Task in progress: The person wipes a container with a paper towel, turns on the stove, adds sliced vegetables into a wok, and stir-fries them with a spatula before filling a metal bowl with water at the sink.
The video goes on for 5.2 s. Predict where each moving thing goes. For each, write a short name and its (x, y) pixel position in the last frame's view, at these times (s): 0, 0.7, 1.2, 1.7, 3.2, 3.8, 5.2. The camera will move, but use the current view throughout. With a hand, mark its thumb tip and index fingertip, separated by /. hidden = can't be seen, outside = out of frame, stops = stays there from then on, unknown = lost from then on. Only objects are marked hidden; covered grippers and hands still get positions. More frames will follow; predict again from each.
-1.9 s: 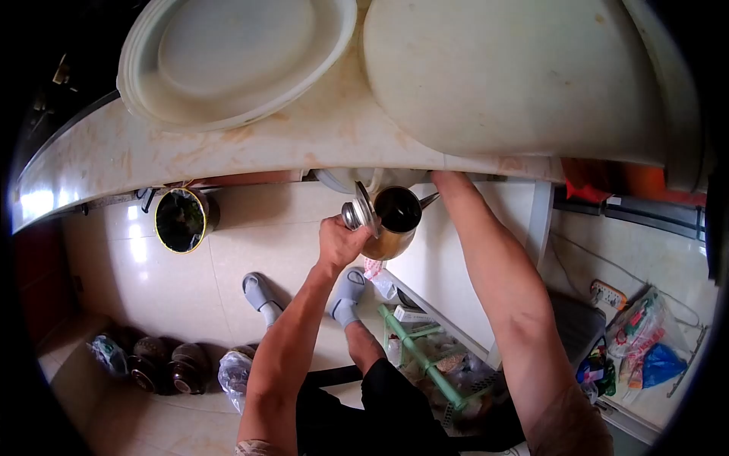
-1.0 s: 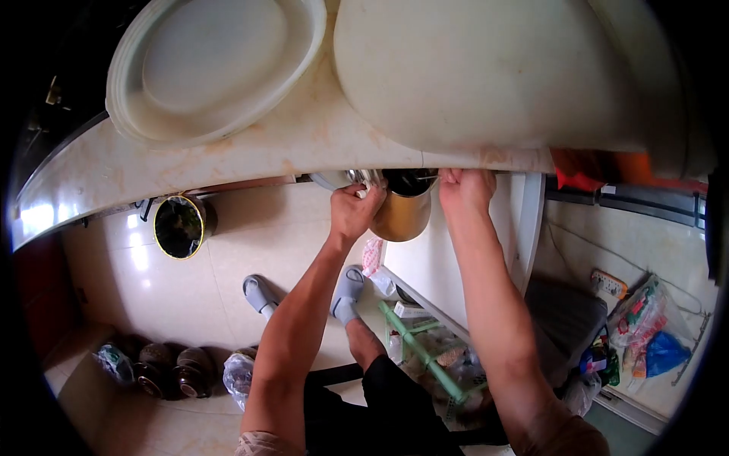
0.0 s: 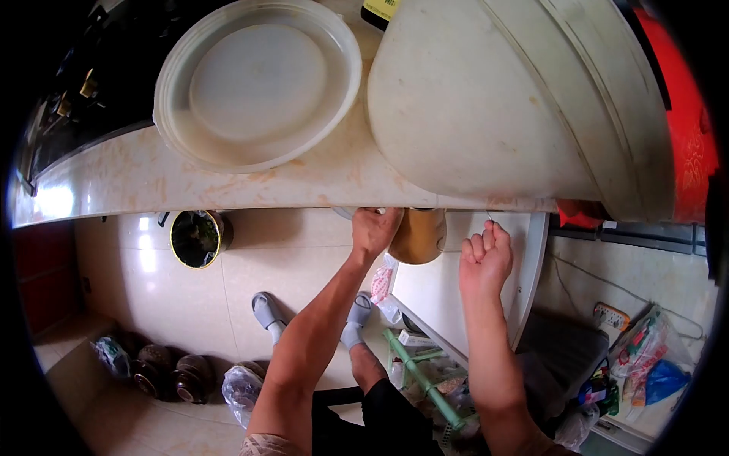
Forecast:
metal oil pot with spout: (418, 235) (420, 234) (422, 234) (421, 235) (379, 274) (365, 275) (280, 308)
wire-handled oil ladle: (490, 217) (470, 240) (465, 236) (485, 216) hidden hidden hidden
left hand: (398, 202)/(393, 195) (404, 200)/(400, 194) (404, 201)/(400, 196) (400, 212)/(396, 217) (374, 311)/(362, 298) (361, 317)/(342, 305) (235, 360)/(250, 356)
right hand: (496, 223)/(490, 225) (478, 260)/(474, 270) (469, 254)/(468, 263) (489, 221)/(489, 227) (430, 197)/(429, 185) (430, 190)/(432, 179) (432, 255)/(445, 238)

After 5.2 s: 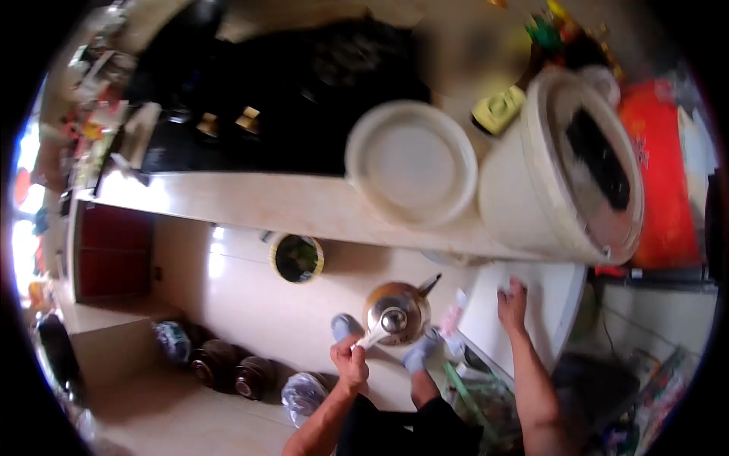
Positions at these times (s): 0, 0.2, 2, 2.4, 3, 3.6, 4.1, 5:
metal oil pot with spout: (396, 313) (299, 336) (129, 86) (125, 80) hidden hidden hidden hidden
round white plastic lid: (411, 163) (411, 163) (411, 163) (411, 163) (411, 163) (411, 163) (411, 163) (436, 384)
white paper towel: hidden hidden hidden hidden hidden (484, 429) (447, 378) (499, 350)
left hand: (358, 345)/(362, 347) (231, 371)/(266, 367) (118, 84)/(128, 89) (126, 71)/(132, 75) (63, 297)/(63, 275) (434, 432)/(456, 439) (374, 230)/(376, 245) (384, 402)/(386, 375)
right hand: (500, 292)/(511, 280) (484, 364)/(494, 346) outside (404, 446)/(408, 450) unknown

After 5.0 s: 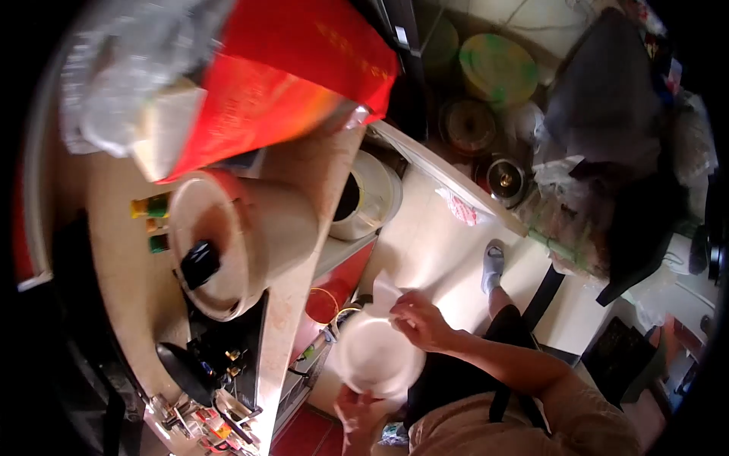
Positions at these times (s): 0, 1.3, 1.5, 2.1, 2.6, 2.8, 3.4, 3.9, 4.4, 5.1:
round white plastic lid: (378, 355) (339, 191) (338, 193) (339, 191) (339, 193) (335, 186) stops
white paper towel: (385, 293) (383, 191) (401, 209) (404, 244) (401, 239) (391, 225) (384, 224) (365, 227) (384, 216) (384, 221)
large white plastic jug: (367, 196) (367, 196) (367, 196) (367, 196) (367, 196) (367, 196) (362, 191) (351, 189) (343, 187) (343, 186)
left hand: (369, 388)/(359, 373) (355, 215)/(345, 205) (356, 212)/(345, 205) (358, 205)/(347, 199) (357, 215)/(347, 214) (369, 218)/(363, 223) (365, 206)/(365, 215) (352, 210)/(337, 209) (339, 211)/(327, 212) (341, 211)/(336, 212)
right hand: (397, 322)/(396, 315) (391, 181)/(389, 183) (413, 192)/(408, 197) (409, 225)/(408, 231) (406, 219)/(406, 224) (399, 206)/(399, 211) (390, 201)/(383, 206) (375, 208)/(366, 211) (401, 201)/(397, 206) (392, 216)/(388, 218)

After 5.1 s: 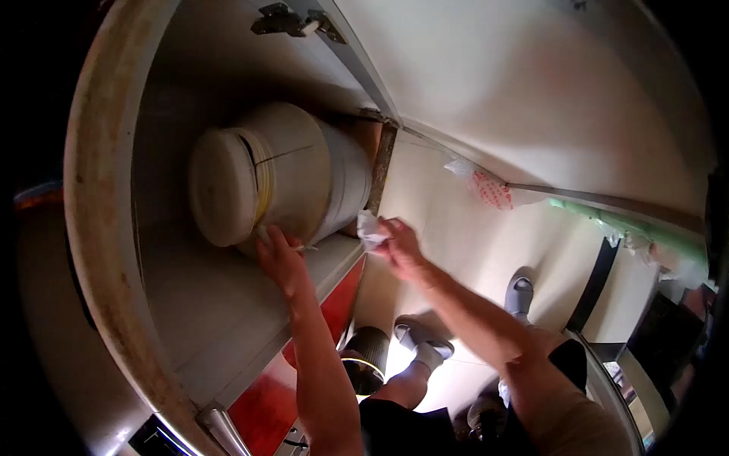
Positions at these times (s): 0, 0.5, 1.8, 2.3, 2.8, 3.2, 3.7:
white paper towel: (370, 230) (328, 246) (392, 172) (389, 178) (387, 186) (378, 218) (404, 154)
large white plastic jug: (296, 179) (285, 197) stops
left hand: (280, 227)/(277, 229) (329, 330)/(306, 315) (381, 337)/(369, 329) (384, 336)/(377, 331) (394, 336)/(388, 331) (400, 334)/(395, 329) (408, 339)/(405, 333)
right hand: (384, 219)/(377, 224) (314, 244)/(313, 243) (392, 184)/(391, 178) (388, 181)/(389, 178) (390, 198)/(387, 196) (376, 233)/(376, 229) (405, 162)/(403, 157)

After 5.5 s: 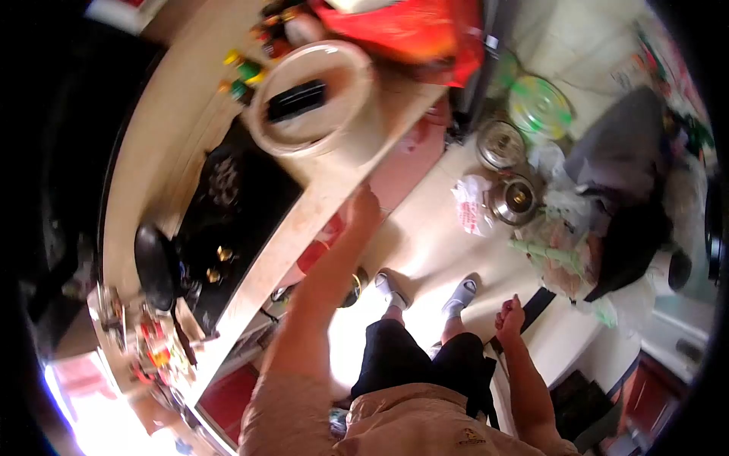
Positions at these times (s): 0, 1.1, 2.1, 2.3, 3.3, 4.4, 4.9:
red cabinet door with white inside: (404, 169) (275, 267) hidden hidden hidden hidden hidden
black wok with wooden handle: (156, 267) (156, 267) (156, 267) (156, 267) (137, 309) (145, 284) (148, 288)
left hand: (370, 205)/(366, 194) (285, 363)/(300, 371) (275, 409)/(281, 409) (280, 405)/(286, 405) (284, 414)/(289, 413) (261, 400)/(265, 402) (255, 406)/(260, 407)
right hand: (515, 296)/(507, 311) (294, 355)/(301, 368) (188, 296)/(193, 287) (199, 290)/(205, 283) (170, 355)/(175, 353) (181, 348)/(181, 343) (176, 354)/(177, 351)

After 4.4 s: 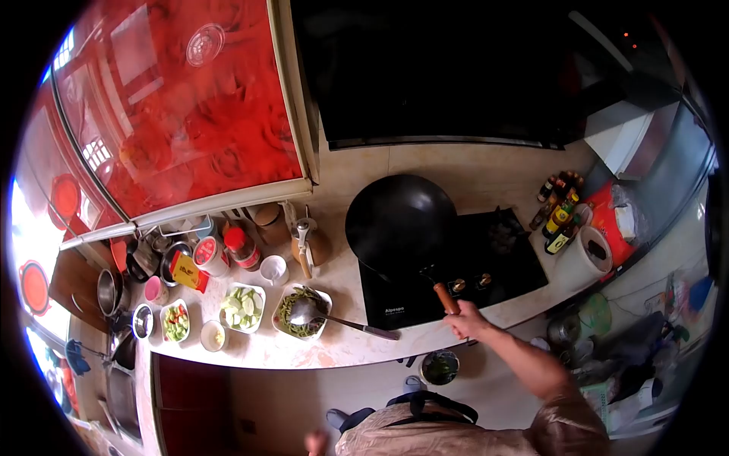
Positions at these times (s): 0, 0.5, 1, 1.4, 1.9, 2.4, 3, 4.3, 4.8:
left hand: (323, 427)/(325, 430) (309, 429)/(314, 434) (322, 423)/(324, 426) (319, 436)/(319, 437) (291, 443)/(293, 443) (263, 436)/(274, 426) (282, 449)/(283, 449) (249, 362)/(257, 366) (272, 386)/(277, 388)
right hand: (444, 320)/(449, 315) (440, 322)/(444, 319) (429, 323)/(431, 318) (428, 337)/(426, 335) (434, 367)/(419, 374) (262, 433)/(265, 423) outside (349, 417)/(355, 419) (433, 389)/(431, 395)

